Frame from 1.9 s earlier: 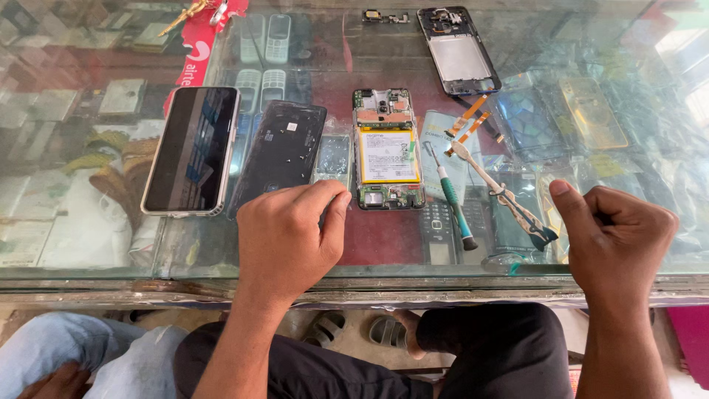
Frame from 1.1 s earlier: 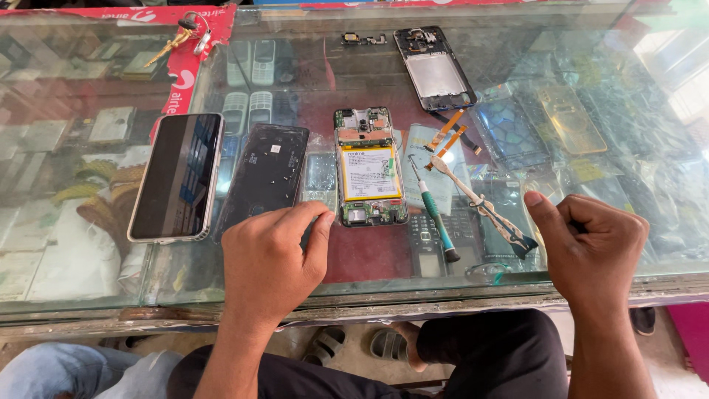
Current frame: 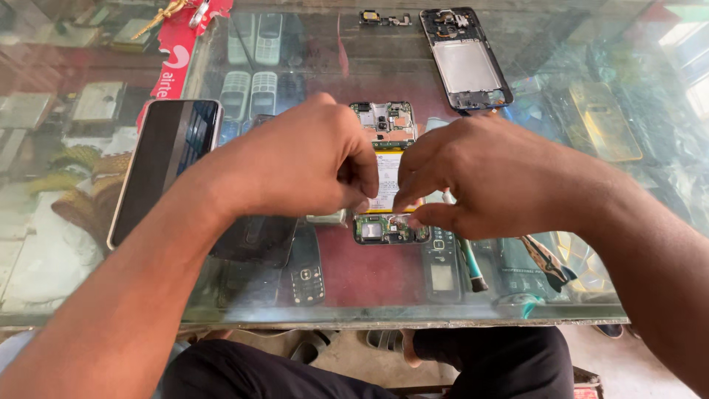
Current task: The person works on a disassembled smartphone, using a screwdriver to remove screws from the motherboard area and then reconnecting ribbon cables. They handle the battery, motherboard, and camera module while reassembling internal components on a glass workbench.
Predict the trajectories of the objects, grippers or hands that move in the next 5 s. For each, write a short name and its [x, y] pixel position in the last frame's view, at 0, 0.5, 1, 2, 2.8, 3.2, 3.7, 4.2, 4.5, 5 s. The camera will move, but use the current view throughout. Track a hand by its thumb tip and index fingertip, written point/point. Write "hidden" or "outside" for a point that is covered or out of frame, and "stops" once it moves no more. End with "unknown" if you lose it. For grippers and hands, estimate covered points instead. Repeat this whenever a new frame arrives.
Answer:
thin white antenna cable: hidden [400, 216] [410, 220] [391, 223] [386, 223] [388, 222] [385, 215] stops
left hand: [354, 199]/[366, 191] [356, 203]/[368, 200] [350, 214]/[364, 211] [355, 232]/[370, 232] [343, 217]/[357, 222] [366, 246]/[362, 234] [351, 221]/[353, 222] [340, 226]/[361, 224] [343, 215]/[359, 221] [351, 215]/[364, 217]
right hand: [418, 222]/[402, 211] [409, 231]/[397, 219] [415, 235]/[409, 227] [414, 233]/[393, 222] [399, 241]/[384, 231] [422, 219]/[407, 210] [408, 221]/[394, 208] [410, 225]/[397, 209] [401, 221]/[395, 204] [404, 224]/[392, 205]

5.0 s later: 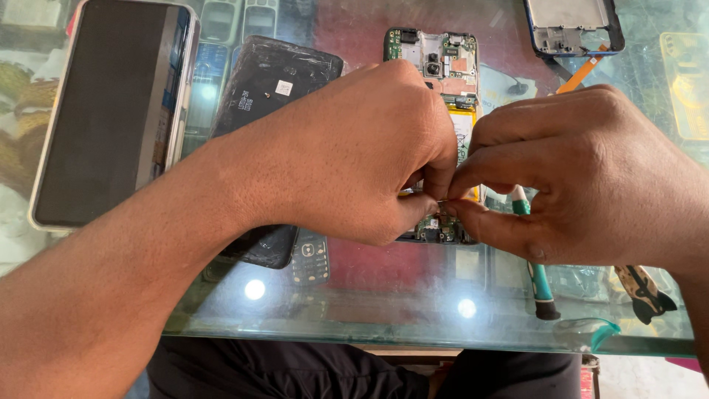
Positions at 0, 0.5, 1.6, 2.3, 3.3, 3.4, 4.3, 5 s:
thin white antenna cable: [445, 202] [445, 201] [443, 201] [446, 201] [449, 194] [452, 195] [470, 207] [466, 203]
left hand: [407, 197]/[424, 202] [405, 198]/[420, 204] [408, 201]/[417, 197] [408, 200]/[427, 191] [427, 211]/[408, 200] [423, 212]/[405, 198] [415, 217]/[404, 215] [418, 218]/[406, 213]
right hand: [469, 216]/[460, 189] [467, 215]/[459, 189] [466, 214]/[457, 186] [467, 215]/[460, 194] [475, 207]/[472, 189] [478, 202]/[475, 184] [507, 197]/[484, 182] [492, 201]/[484, 187]

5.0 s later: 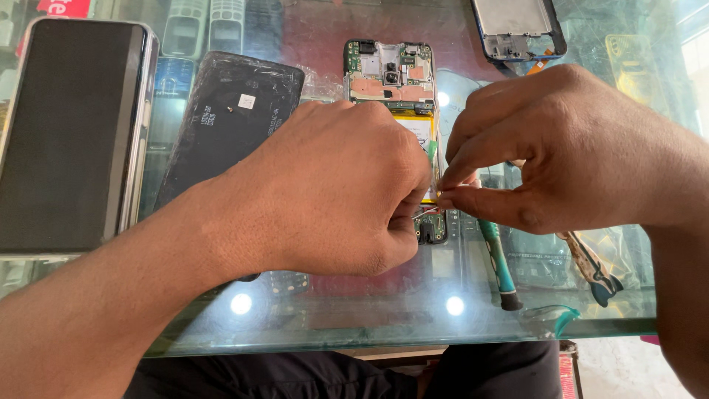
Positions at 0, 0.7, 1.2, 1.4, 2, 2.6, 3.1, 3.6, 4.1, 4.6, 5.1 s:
left hand: [385, 226]/[373, 222] [379, 210]/[373, 202] [378, 205]/[397, 201] [374, 210]/[393, 215] [375, 214]/[393, 211] [363, 210]/[387, 208] [360, 207]/[383, 209] [364, 210]/[385, 209] [374, 203]/[395, 207] [366, 207]/[391, 208] [373, 207]/[391, 206]
right hand: [458, 204]/[450, 191] [451, 209]/[447, 186] [454, 217]/[450, 186] stops

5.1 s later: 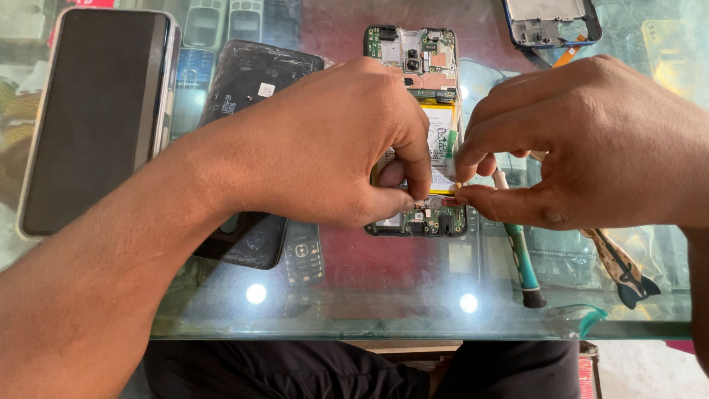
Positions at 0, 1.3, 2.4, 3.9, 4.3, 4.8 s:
green-handled precision screwdriver: [515, 234] [559, 319] [483, 308] [638, 236] [624, 235] [579, 250]
thin white antenna cable: [448, 195] [456, 199] [460, 204] hidden [465, 199] [459, 198]
left hand: [388, 193]/[406, 193] [394, 195]/[409, 195] [401, 195]/[415, 194] [438, 210]/[445, 216] [421, 203]/[457, 203] [415, 197]/[438, 201]
right hand: [468, 207]/[462, 169] [554, 395]/[537, 355] [524, 385]/[506, 346] [639, 295]/[652, 265] [639, 289]/[654, 265] [625, 296]/[639, 277]

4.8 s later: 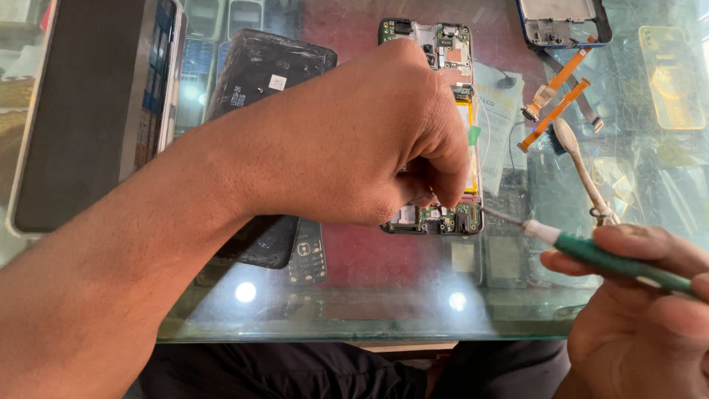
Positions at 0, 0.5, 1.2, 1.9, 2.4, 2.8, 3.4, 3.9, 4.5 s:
green-handled precision screwdriver: [584, 250] [552, 256] [553, 255] [553, 253] [555, 250] [561, 250] [553, 251] stops
left hand: [426, 194]/[451, 199] [423, 195]/[445, 204] [429, 200]/[454, 206] [403, 185]/[444, 202] [418, 170]/[532, 140] [439, 176]/[544, 141] [445, 162]/[567, 154] [438, 157]/[571, 165] [422, 161]/[597, 134]
right hand: [628, 296]/[642, 279] [605, 295]/[619, 291] [613, 293]/[618, 286] [618, 283]/[612, 277] [619, 284]/[620, 275] [631, 294]/[630, 283] [623, 294]/[623, 286] [615, 289]/[620, 286] [615, 294]/[619, 290]

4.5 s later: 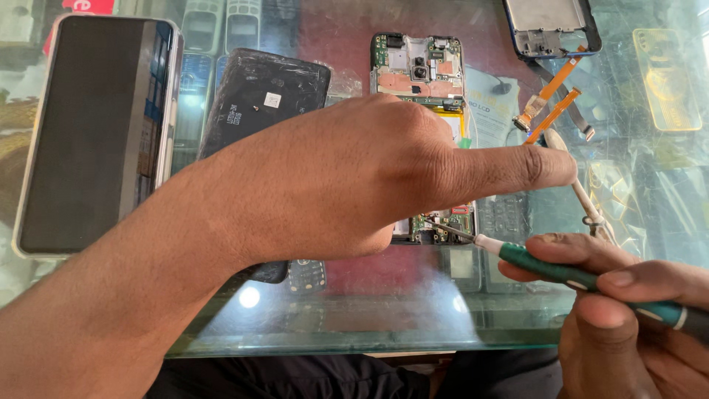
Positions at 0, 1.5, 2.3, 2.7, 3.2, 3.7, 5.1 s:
green-handled precision screwdriver: [545, 267] [545, 256] [546, 259] [547, 259] [548, 256] [556, 256] [547, 248]
left hand: [413, 176]/[583, 150] [449, 189]/[575, 147] [456, 195]/[546, 161] [452, 195]/[524, 173] [458, 194]/[522, 179] [438, 190]/[506, 185] [459, 180]/[539, 165]
right hand: [607, 307]/[612, 301] [618, 306]/[612, 293] [615, 296]/[619, 288] [611, 286]/[609, 280] [614, 286]/[611, 289] [633, 283]/[621, 282] [613, 276]/[605, 271]

